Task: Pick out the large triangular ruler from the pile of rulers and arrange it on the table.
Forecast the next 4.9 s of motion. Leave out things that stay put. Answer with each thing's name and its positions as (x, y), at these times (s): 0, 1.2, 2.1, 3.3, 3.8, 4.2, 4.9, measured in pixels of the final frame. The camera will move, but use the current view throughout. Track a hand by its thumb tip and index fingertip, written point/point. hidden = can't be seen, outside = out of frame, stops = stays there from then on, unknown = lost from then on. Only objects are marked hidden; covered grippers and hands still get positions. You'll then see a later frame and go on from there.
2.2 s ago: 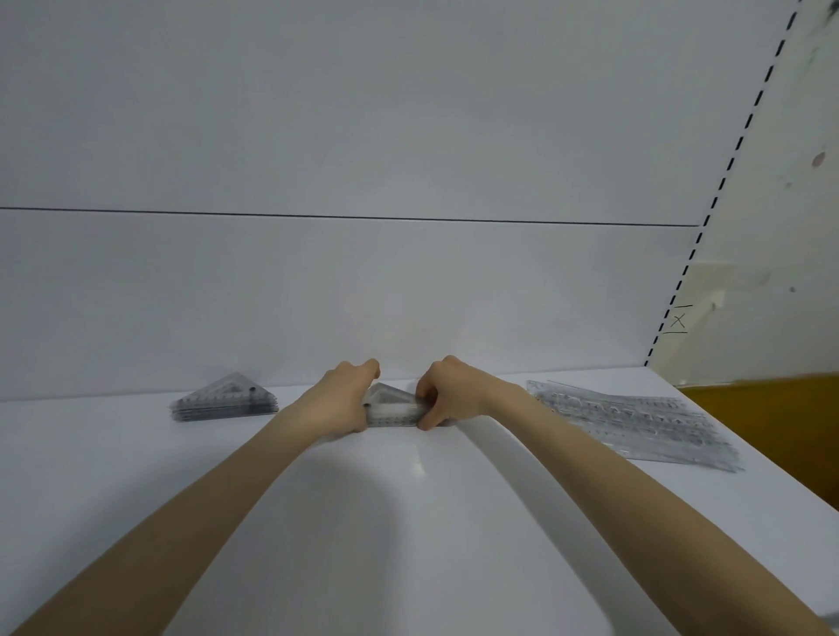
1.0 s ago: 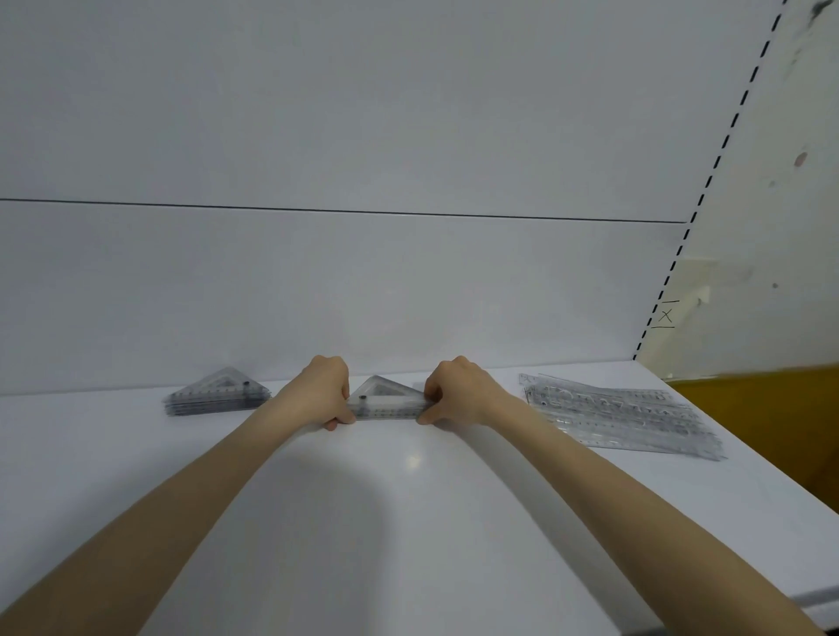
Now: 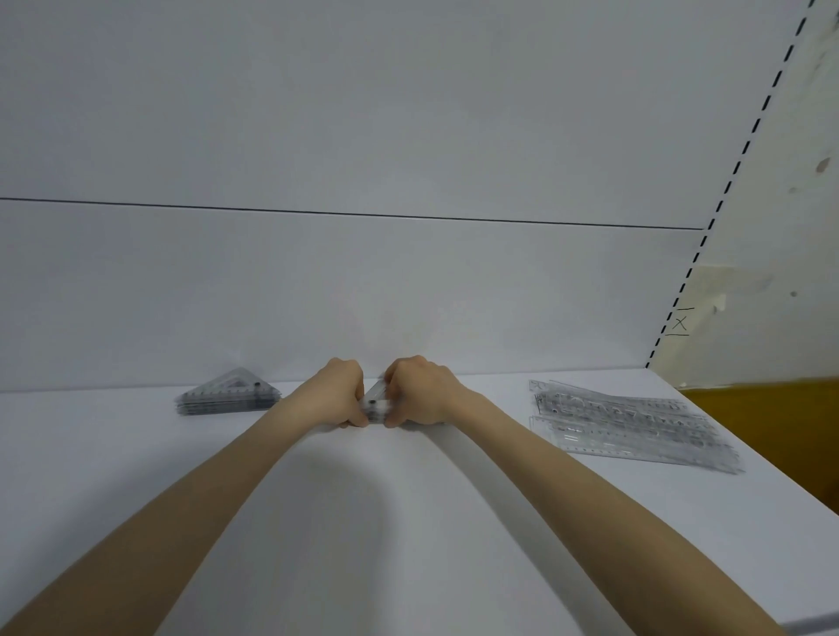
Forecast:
stack of clear triangular rulers: (380, 404) (393, 403) (392, 394) (389, 388) stops
left hand: (354, 422)/(349, 421) (365, 424)/(369, 397) (337, 413)/(340, 411) (327, 404)/(331, 413) stops
right hand: (386, 422)/(397, 406) (397, 425)/(417, 406) (440, 410)/(441, 404) (452, 401)/(450, 398) (466, 401)/(465, 397) (462, 394)/(463, 398) (468, 398)/(464, 405)

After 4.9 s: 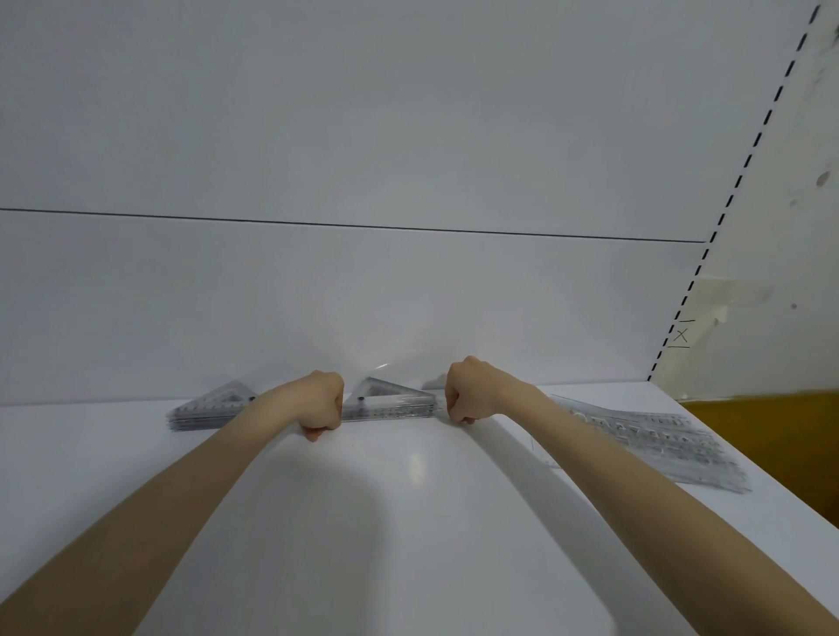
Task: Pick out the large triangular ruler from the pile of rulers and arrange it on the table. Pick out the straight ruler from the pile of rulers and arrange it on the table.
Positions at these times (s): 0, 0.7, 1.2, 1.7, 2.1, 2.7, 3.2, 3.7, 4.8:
left hand: (325, 415)/(328, 424) (342, 418)/(332, 409) (370, 416)/(350, 407) (368, 415)/(350, 406) (357, 416)/(346, 385) (396, 416)/(396, 385) (513, 433)/(508, 398) (608, 435)/(595, 408) (577, 432)/(587, 420)
right hand: (468, 414)/(464, 420) (432, 414)/(449, 410) (400, 421)/(414, 412) (395, 419)/(415, 411) (389, 422)/(396, 395) (418, 426)/(419, 375) (546, 441)/(534, 393) (663, 446)/(635, 396) (640, 440)/(636, 423)

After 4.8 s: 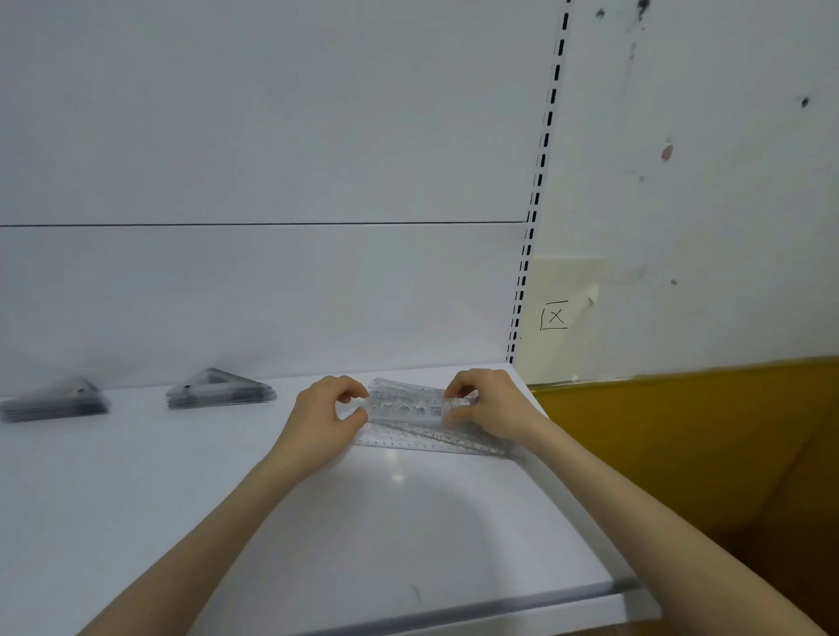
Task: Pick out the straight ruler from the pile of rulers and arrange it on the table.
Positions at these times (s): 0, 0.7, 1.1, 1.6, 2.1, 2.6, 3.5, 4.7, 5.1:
bunch of clear straight rulers: (409, 409) (364, 368) (354, 373) (350, 400) (354, 405) (359, 403) (358, 395) (366, 410) (379, 416)
clear straight ruler: hidden hidden hidden hidden (426, 407) (383, 370) (366, 397) hidden hidden
clear straight ruler: hidden hidden hidden hidden hidden hidden hidden (440, 377) (378, 382)
left hand: (360, 408)/(370, 396) (393, 361)/(415, 355) (372, 363)/(399, 352) (368, 392)/(379, 389) (383, 435)/(383, 394) (400, 432)/(395, 394) (396, 426)/(392, 375) (387, 437)/(384, 399) (394, 441)/(405, 403)
right hand: (442, 414)/(445, 399) (407, 370)/(391, 362) (376, 408)/(380, 376) (441, 418)/(445, 386) (457, 408)/(458, 402) (398, 402)/(393, 368) (359, 398)/(357, 384) (471, 380)/(459, 366) (408, 398)/(390, 364)

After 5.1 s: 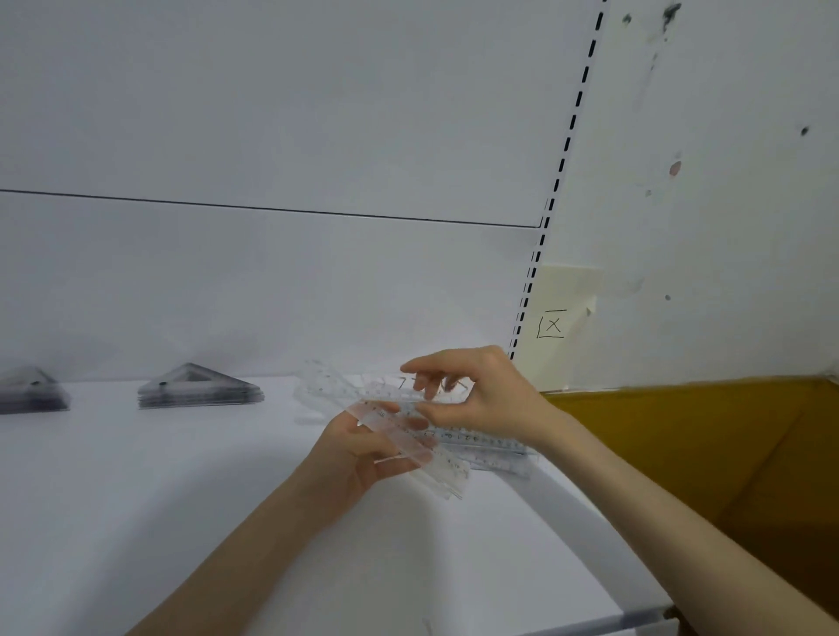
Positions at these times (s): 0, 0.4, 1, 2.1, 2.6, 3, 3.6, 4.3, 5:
bunch of clear straight rulers: (385, 428) (402, 441) (374, 408) (370, 413) (378, 418) (387, 420) (375, 406) (376, 420) (385, 428)
clear straight ruler: (387, 391) (396, 461) (376, 408) hidden hidden hidden hidden hidden hidden
clear straight ruler: hidden hidden hidden (441, 418) (455, 397) (393, 390) (377, 401) hidden hidden
clear straight ruler: hidden hidden hidden hidden hidden hidden hidden (443, 415) (460, 400)
left hand: (403, 456)/(413, 414) (423, 451)/(446, 431) (397, 431)/(418, 397) (387, 430)/(393, 403) (396, 439)/(401, 408) (430, 434)/(441, 405) (409, 432)/(426, 397) (391, 431)/(399, 412) (398, 439)/(407, 417)
right hand: (419, 410)/(401, 372) (421, 401)/(386, 395) (393, 432)/(375, 397) (467, 443)/(467, 417) (475, 408)/(469, 395) (411, 422)/(405, 379) (404, 411)/(387, 399) (468, 442)/(473, 413) (499, 415)/(488, 415)

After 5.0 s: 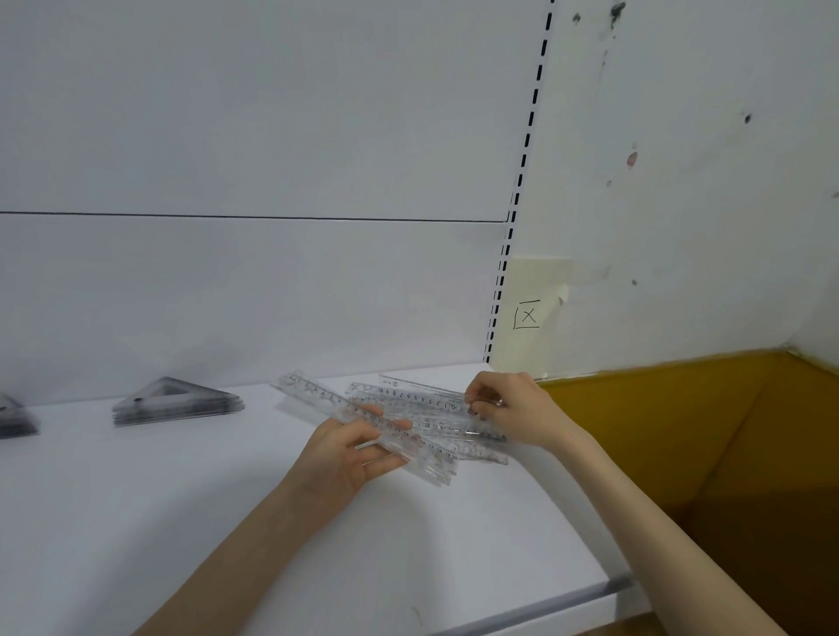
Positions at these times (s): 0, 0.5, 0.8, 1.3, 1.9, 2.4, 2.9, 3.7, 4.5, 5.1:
bunch of clear straight rulers: (367, 426) (395, 446) (380, 435) (363, 410) (372, 414) (351, 405) (355, 411) (373, 424) (359, 409) (350, 406)
clear straight ruler: (440, 393) (416, 466) (394, 438) (380, 409) (377, 410) hidden hidden hidden hidden hidden
clear stencil ruler: hidden hidden hidden hidden hidden hidden (428, 402) (387, 419) (346, 360) (359, 400)
left hand: (381, 436)/(388, 414) (402, 453)/(427, 433) (388, 441)/(419, 424) (376, 420)/(409, 408) (393, 417)/(405, 395) (368, 425)/(365, 398) (369, 431)/(366, 405) (383, 409)/(401, 401) (373, 411)/(371, 388) (372, 407)/(371, 388)
right hand: (478, 405)/(467, 406) (424, 392)/(409, 404) (364, 407)/(349, 402) (383, 430)/(370, 393) (405, 378)/(384, 376) (453, 449)/(450, 410) (475, 411)/(471, 415) (427, 409)/(405, 383) (398, 348)/(391, 357) (384, 405)/(386, 398)

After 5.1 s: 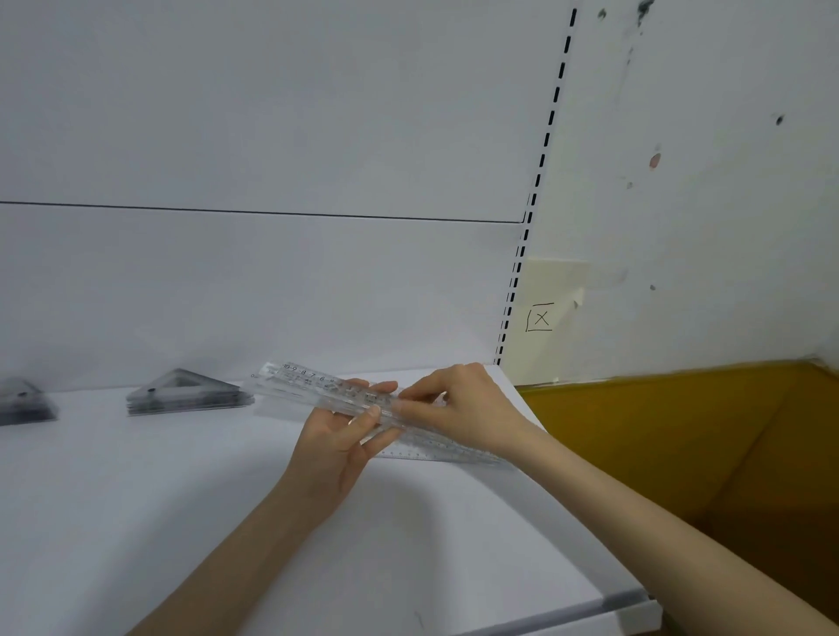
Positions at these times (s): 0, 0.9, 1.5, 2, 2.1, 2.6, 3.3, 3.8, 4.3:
bunch of clear straight rulers: (358, 405) (370, 427) (379, 416) (382, 413) (379, 410) (382, 425) (390, 440) (379, 424) (382, 418)
clear straight ruler: hidden (441, 422) (396, 402) (393, 408) hidden hidden hidden hidden hidden
clear straight ruler: hidden hidden hidden hidden hidden (437, 409) (433, 407) (427, 378) (383, 395)
left hand: (380, 408)/(380, 388) (384, 434)/(392, 420) (392, 421)/(407, 413) (404, 416)/(411, 403) (406, 416)/(411, 401) (407, 439)/(410, 420) (410, 461)/(410, 430) (400, 439)/(399, 419) (400, 426)/(412, 398)
right hand: (393, 406)/(395, 399) (474, 435)/(479, 424) (453, 402)/(456, 406) (434, 443)/(424, 413) (441, 472)/(438, 406) (463, 412)/(458, 411) (477, 413)/(477, 415) (470, 384)/(462, 378) (414, 418)/(411, 388)

